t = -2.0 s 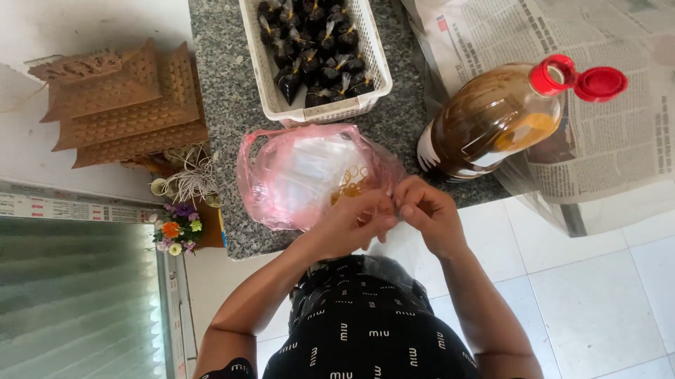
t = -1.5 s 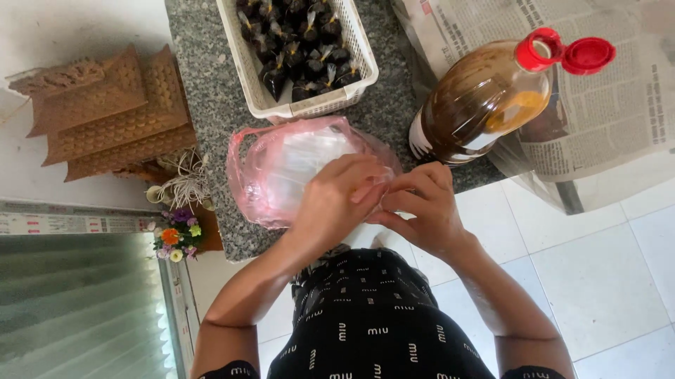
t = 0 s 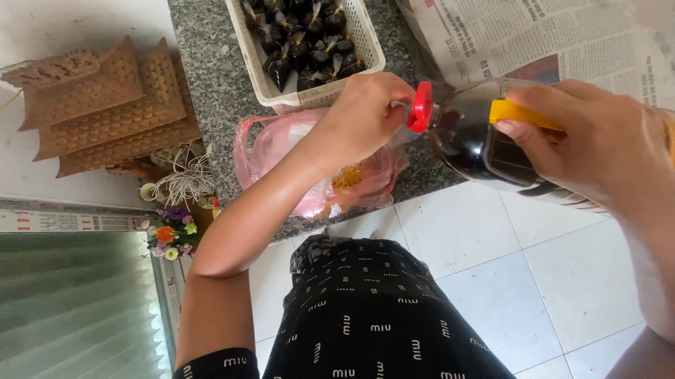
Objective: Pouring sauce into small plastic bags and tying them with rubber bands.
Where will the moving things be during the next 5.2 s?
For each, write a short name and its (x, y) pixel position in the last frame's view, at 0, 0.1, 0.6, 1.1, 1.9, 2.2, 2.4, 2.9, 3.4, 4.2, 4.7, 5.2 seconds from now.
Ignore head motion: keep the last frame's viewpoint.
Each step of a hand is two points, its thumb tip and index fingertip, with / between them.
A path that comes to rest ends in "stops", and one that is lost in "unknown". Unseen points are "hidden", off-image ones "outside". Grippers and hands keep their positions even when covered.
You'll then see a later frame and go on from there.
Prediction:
large sauce bottle with red cap: (517, 139) (518, 138) (523, 142) (526, 143) (477, 98) (461, 90) stops
small clear plastic sauce bag: (404, 128) (406, 130) (414, 136) (414, 137) (402, 115) (408, 126) (408, 128) (394, 154) (328, 152) (373, 206) (369, 161) (373, 167)
yellow rubber band: hidden hidden hidden hidden hidden hidden hidden hidden hidden hidden (361, 177) (367, 163)
left hand: (397, 111)/(416, 103) (402, 112)/(421, 105) (407, 117)/(430, 108) (407, 116)/(433, 110) (386, 101)/(406, 88) (392, 118)/(410, 103) (395, 125)/(408, 104) (401, 155)/(394, 97) (333, 164)/(331, 158) (380, 207)/(378, 197) (370, 157)/(366, 152) (367, 144)/(362, 140)
right hand: (505, 124)/(513, 89) (513, 134)/(517, 101) (513, 126)/(525, 100) (517, 131)/(531, 99) (528, 98)/(526, 90) (442, 135)/(457, 112) (416, 140)/(418, 134) (399, 138)/(403, 123) (359, 153)/(360, 147) (378, 170)/(377, 171) (364, 179)/(367, 176) (361, 158)/(368, 158)

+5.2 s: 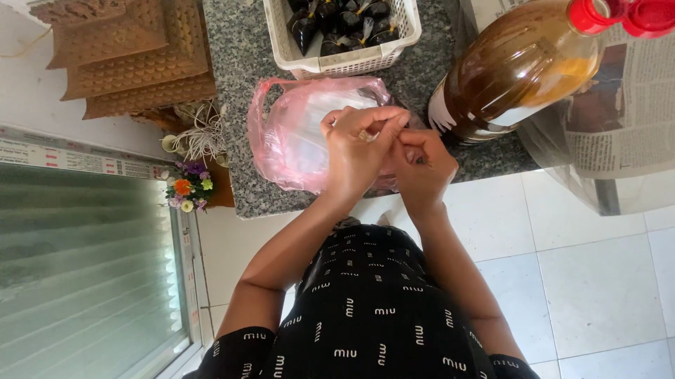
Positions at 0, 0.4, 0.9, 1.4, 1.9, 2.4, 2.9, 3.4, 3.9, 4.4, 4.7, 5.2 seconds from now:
small clear plastic sauce bag: (406, 147) (396, 103) (394, 128) (439, 212) (434, 141) (456, 205) (412, 182) (403, 161) (424, 161) (325, 16) hidden hidden
yellow rubber band: (401, 142) (391, 127) (437, 161) (432, 160) (426, 159) (428, 163) (430, 167) (417, 157) (426, 161) hidden hidden hidden
left hand: (404, 122)/(400, 116) (401, 82)/(394, 83) (388, 156)/(397, 141) (426, 181)/(439, 172) (422, 139)/(427, 134) (451, 165)/(445, 160) (416, 156)/(413, 152) (401, 128)/(394, 127) (395, 126)/(398, 136) (324, 0)/(312, 2) (313, 36)/(314, 30) (319, 42)/outside
right hand: (394, 137)/(402, 137) (389, 180)/(391, 175) (489, 183)/(487, 185) (422, 211)/(416, 219) (420, 195)/(408, 198) (405, 145)/(399, 139) (437, 182)/(437, 171) (421, 185)/(425, 181) (428, 175)/(434, 177) (424, 139)/(427, 135) (404, 151)/(405, 144) (399, 160)/(397, 152)

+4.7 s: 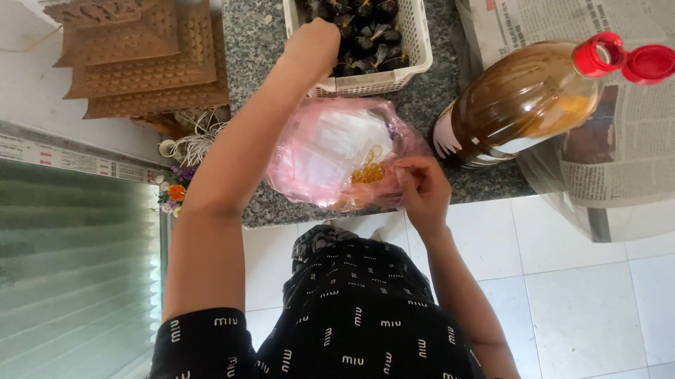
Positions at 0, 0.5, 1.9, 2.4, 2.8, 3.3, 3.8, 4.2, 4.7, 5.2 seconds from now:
small clear plastic sauce bag: hidden hidden hidden (426, 155) (420, 158) (421, 153) (418, 154) (425, 154) (417, 164) (409, 182)
left hand: (322, 56)/(324, 50) (327, 62)/(347, 24) unknown
right hand: (401, 171)/(403, 165) (396, 179)/(394, 172) (392, 163)/(398, 157) (439, 177)/(443, 176) (438, 169)/(440, 172) (436, 165)/(437, 169) (432, 167)/(433, 169) (437, 167)/(437, 170) (436, 176)/(443, 179) (427, 183)/(452, 154)

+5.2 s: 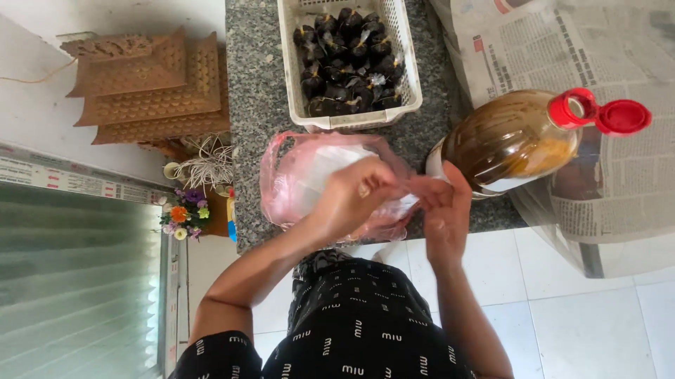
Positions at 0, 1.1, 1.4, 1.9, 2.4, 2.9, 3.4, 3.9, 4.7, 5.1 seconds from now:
large sauce bottle with red cap: (508, 142) (508, 142) (508, 142) (508, 142) (508, 142) (508, 142) (508, 142) (497, 137) (543, 211) (542, 214)
small clear plastic sauce bag: (405, 202) (407, 241) (410, 267) (417, 279) (401, 278) (408, 255) (418, 228) (425, 172) (434, 182) (439, 180)
left hand: (395, 191)/(392, 178) (411, 214)/(414, 207) (407, 225)/(405, 227) (407, 236)/(409, 238) (400, 240)/(402, 237) (415, 232)/(417, 224) (427, 211)/(430, 204) (401, 161)/(425, 141) (427, 162)/(455, 153) (430, 164)/(466, 159)
right hand: (422, 203)/(444, 176) (424, 224)/(428, 217) (414, 242)/(433, 228) (406, 263)/(434, 248) (439, 247)/(432, 248) (429, 262)/(438, 257) (421, 238)/(429, 231) (539, 148)/(555, 134) (548, 203)/(565, 169) (542, 203)/(555, 173)

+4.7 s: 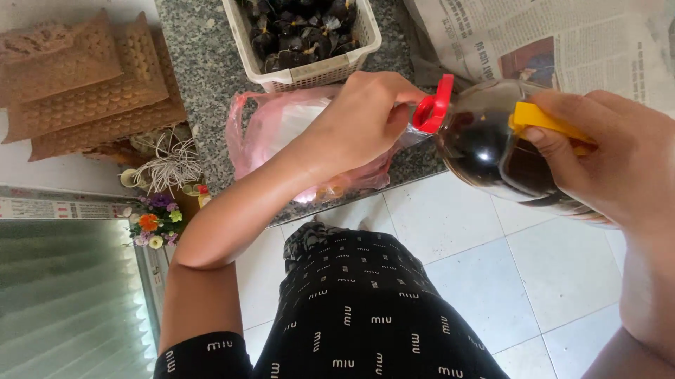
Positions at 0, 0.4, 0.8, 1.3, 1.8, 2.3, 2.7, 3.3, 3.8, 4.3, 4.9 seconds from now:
large sauce bottle with red cap: (522, 145) (520, 149) (523, 150) (527, 148) (525, 148) (492, 130) (475, 72) stops
small clear plastic sauce bag: (411, 135) (416, 133) (417, 133) (417, 135) (418, 136) (417, 105) (416, 107) (412, 132) (337, 165) (337, 165) (337, 176)
left hand: (402, 115)/(428, 100) (404, 118)/(439, 107) (409, 118)/(437, 109) (412, 115)/(443, 107) (412, 117)/(442, 110) (397, 88)/(427, 71) (399, 98)/(423, 75) (416, 121)/(420, 77) (349, 158)/(347, 146) (338, 166)/(336, 154) (342, 176)/(341, 162)
right hand: (525, 136)/(538, 98) (520, 138)/(528, 106) (523, 136)/(529, 102) (530, 133)/(533, 100) (529, 134)/(532, 100) (532, 108)/(536, 97) (518, 84)/(540, 66) (422, 113)/(428, 96) (359, 145)/(361, 134) (358, 152)/(364, 148) (355, 165)/(358, 158)

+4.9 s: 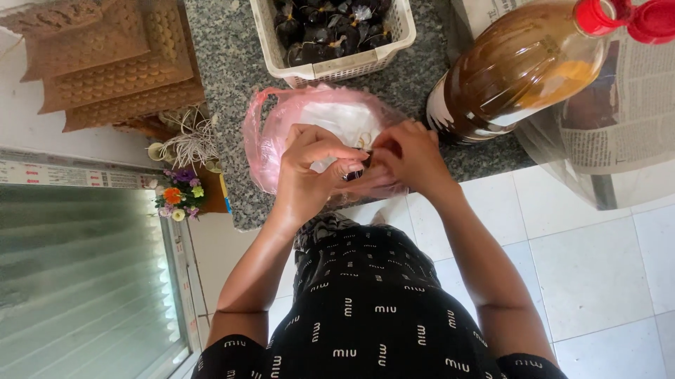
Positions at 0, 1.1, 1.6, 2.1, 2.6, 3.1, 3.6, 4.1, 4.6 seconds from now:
small clear plastic sauce bag: (355, 167) (384, 206) (390, 157) (403, 148) (436, 206) (430, 137) (423, 192) (426, 137) (406, 184)
yellow rubber band: hidden (407, 156) (383, 150) (401, 141) (403, 153) (406, 165) (410, 158) (415, 151) (421, 164)
left hand: (360, 168)/(360, 153) (386, 198)/(390, 186) (398, 134)/(393, 129) (403, 126)/(398, 118) (422, 160)/(424, 160) (414, 135)/(412, 132) (420, 163)/(420, 152) (418, 140)/(418, 134) (404, 164)/(402, 157)
right hand: (374, 155)/(378, 147) (439, 154)/(424, 155) (379, 153)/(389, 152) (393, 138)/(401, 135) (423, 171)/(425, 165) (406, 205)/(402, 202) (427, 152)/(425, 158) (428, 165)/(415, 178) (442, 167)/(441, 168)

